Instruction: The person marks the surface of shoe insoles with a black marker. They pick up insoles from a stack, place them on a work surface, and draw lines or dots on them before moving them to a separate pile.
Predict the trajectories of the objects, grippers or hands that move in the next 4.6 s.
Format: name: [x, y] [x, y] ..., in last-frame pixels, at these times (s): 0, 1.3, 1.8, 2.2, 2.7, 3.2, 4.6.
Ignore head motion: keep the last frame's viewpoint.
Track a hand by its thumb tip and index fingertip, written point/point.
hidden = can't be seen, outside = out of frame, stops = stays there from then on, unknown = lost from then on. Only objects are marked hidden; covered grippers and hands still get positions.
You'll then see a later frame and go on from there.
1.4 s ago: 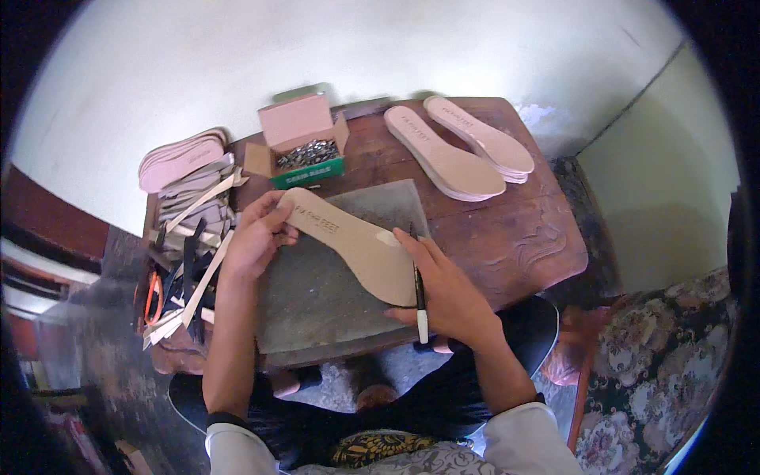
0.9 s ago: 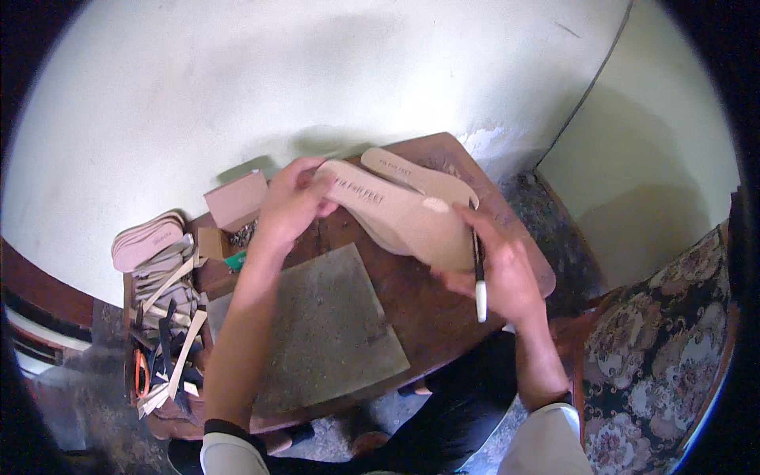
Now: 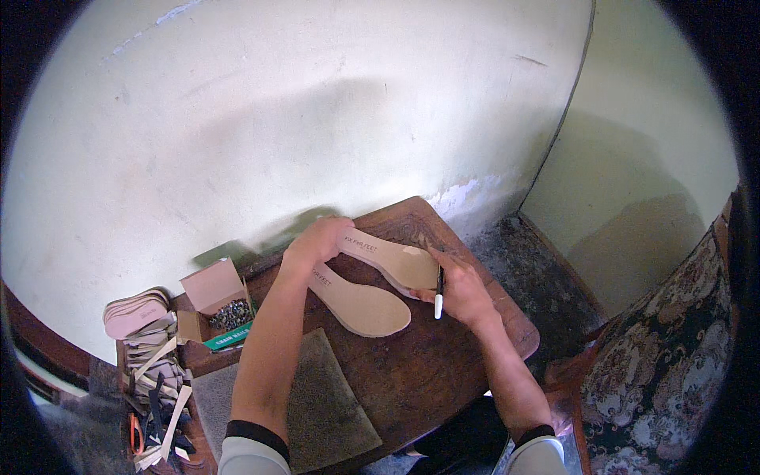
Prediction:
beige shoe insole: [135, 318] [135, 318] [140, 320] [143, 320] [144, 326] [122, 345] [275, 425]
black marker with white cap: [439, 291] [152, 320] [163, 307] [163, 303] [161, 303] [151, 313] [298, 447]
left hand: [332, 251]/[351, 225] [121, 336]/[118, 329] [128, 334]/[124, 333] [127, 330]/[128, 331] [121, 330]/[125, 329] [100, 336]/[104, 328] outside/[263, 458]
right hand: [415, 293]/[434, 247] [160, 319]/[165, 309] [170, 308]/[176, 301] [169, 303]/[174, 299] [167, 306]/[174, 296] [156, 344]/[148, 306] [276, 448]/[277, 441]

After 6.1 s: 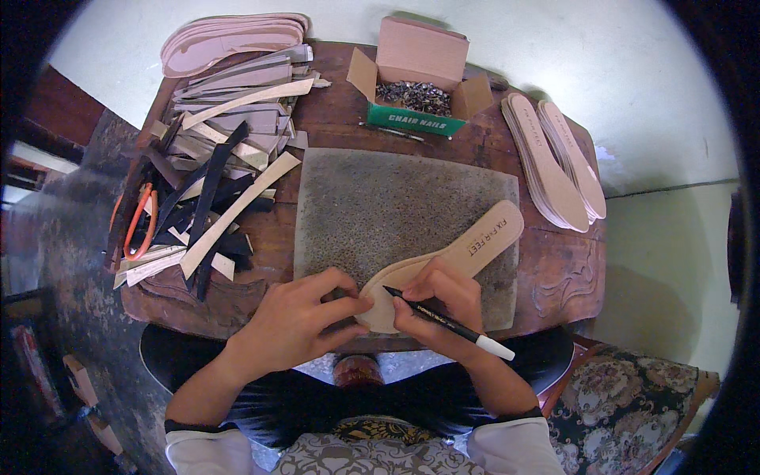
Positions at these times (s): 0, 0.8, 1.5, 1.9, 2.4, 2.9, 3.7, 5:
black marker with white cap: [449, 323] [447, 319] [447, 320] [447, 320] [458, 313] [455, 314] [454, 312] [478, 317]
left hand: [358, 335]/[371, 308] [358, 335]/[371, 308] [358, 335]/[370, 308] [358, 335]/[370, 308] [354, 334]/[369, 307] [358, 333]/[366, 307] [357, 333]/[369, 308] [360, 313]/[367, 288]
right hand: [395, 304]/[414, 299] [396, 302]/[412, 294] [395, 302]/[411, 295] [396, 302]/[411, 296] [407, 296]/[424, 291] [405, 295]/[420, 289] [404, 294]/[420, 289] [431, 296]/[444, 285]

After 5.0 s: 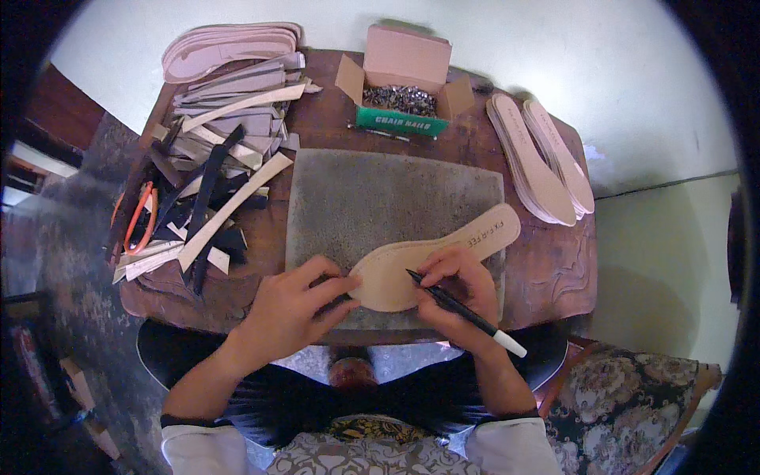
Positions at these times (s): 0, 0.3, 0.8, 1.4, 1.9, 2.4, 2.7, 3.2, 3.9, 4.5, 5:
black marker with white cap: [465, 312] [460, 325] [460, 328] [456, 327] [456, 328] [455, 328] [454, 329] [455, 328] [467, 323] stops
right hand: [418, 293]/[430, 281] [407, 317]/[422, 310] [408, 322]/[424, 313] [404, 320]/[422, 312] [405, 321]/[421, 313] [405, 322]/[420, 313] [404, 322]/[420, 313] [406, 321]/[421, 313] [416, 320]/[429, 311] stops

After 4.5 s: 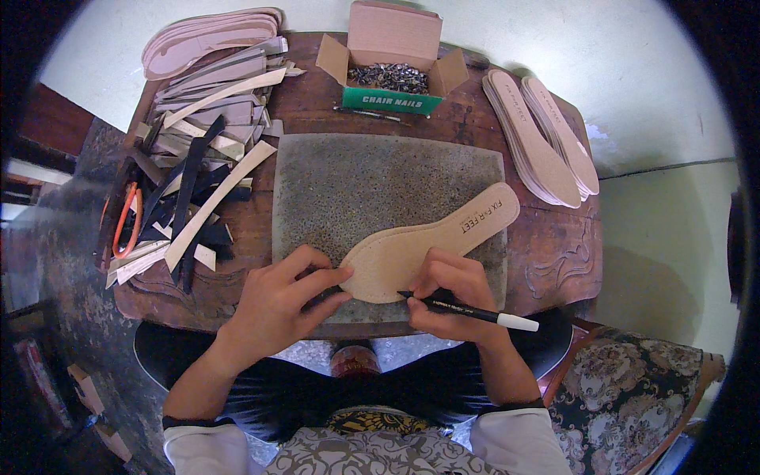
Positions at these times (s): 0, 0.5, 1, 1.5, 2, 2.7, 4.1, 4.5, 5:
black marker with white cap: [468, 310] [467, 310] [467, 310] [466, 310] [466, 309] [475, 271] [464, 274] [464, 275] [474, 271]
right hand: [413, 305]/[429, 297] [414, 305]/[427, 296] [413, 305]/[429, 297] [413, 305]/[428, 296] [413, 305]/[427, 296] [424, 250]/[442, 246] [416, 255]/[432, 248] [416, 257]/[431, 250] [423, 250]/[439, 246]

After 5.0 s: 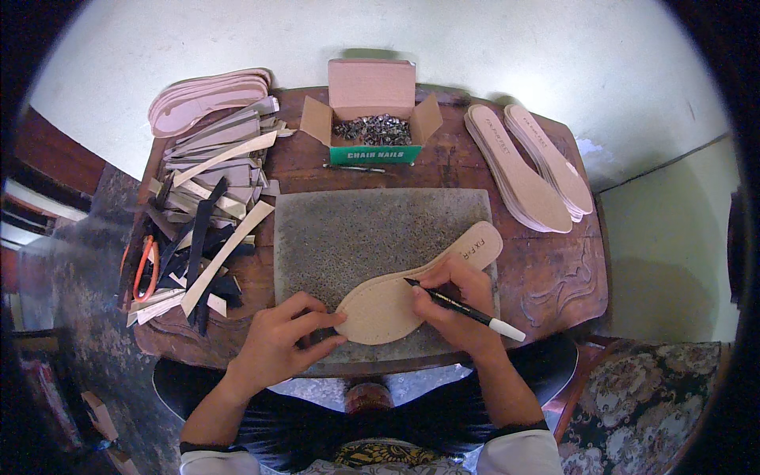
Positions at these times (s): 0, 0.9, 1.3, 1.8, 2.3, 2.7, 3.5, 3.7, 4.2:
black marker with white cap: [464, 309] [464, 308] [464, 307] [463, 307] [471, 304] [479, 304] [475, 322] stops
left hand: [339, 346]/[343, 319] [339, 343]/[342, 317] [339, 343]/[341, 320] [341, 344]/[342, 318] [339, 344]/[343, 316] [332, 318]/[335, 298] stops
right hand: [414, 293]/[429, 288] [416, 293]/[432, 285] [417, 291]/[432, 284] [416, 293]/[433, 285] [418, 291]/[435, 285] [423, 295]/[436, 289] [424, 318]/[439, 311] stops

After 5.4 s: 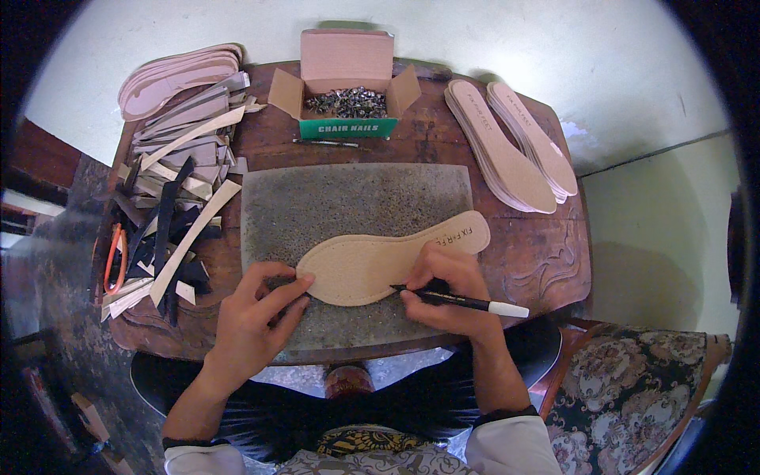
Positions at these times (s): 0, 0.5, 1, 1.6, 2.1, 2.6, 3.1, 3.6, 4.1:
beige shoe insole: [394, 259] [394, 259] [394, 259] [394, 258] [393, 259] [393, 257] [394, 259] [415, 257] [426, 287]
black marker with white cap: [460, 300] [460, 299] [459, 299] [459, 298] [454, 305] [452, 304] [511, 273] [534, 247] [472, 257]
left hand: [299, 306]/[309, 282] [302, 306]/[309, 280] [299, 304]/[309, 279] [299, 305]/[309, 280] [300, 306]/[309, 281] [300, 307]/[309, 280] [304, 302]/[308, 278] [321, 296]/[321, 280] [387, 284]/[385, 271]
right hand: [408, 296]/[422, 288] [406, 296]/[422, 289] [406, 296]/[421, 289] [407, 295]/[421, 287] [401, 301]/[416, 294] [401, 300]/[416, 293] [452, 252]/[459, 246] [502, 220]/[509, 198] [446, 251]/[467, 186]

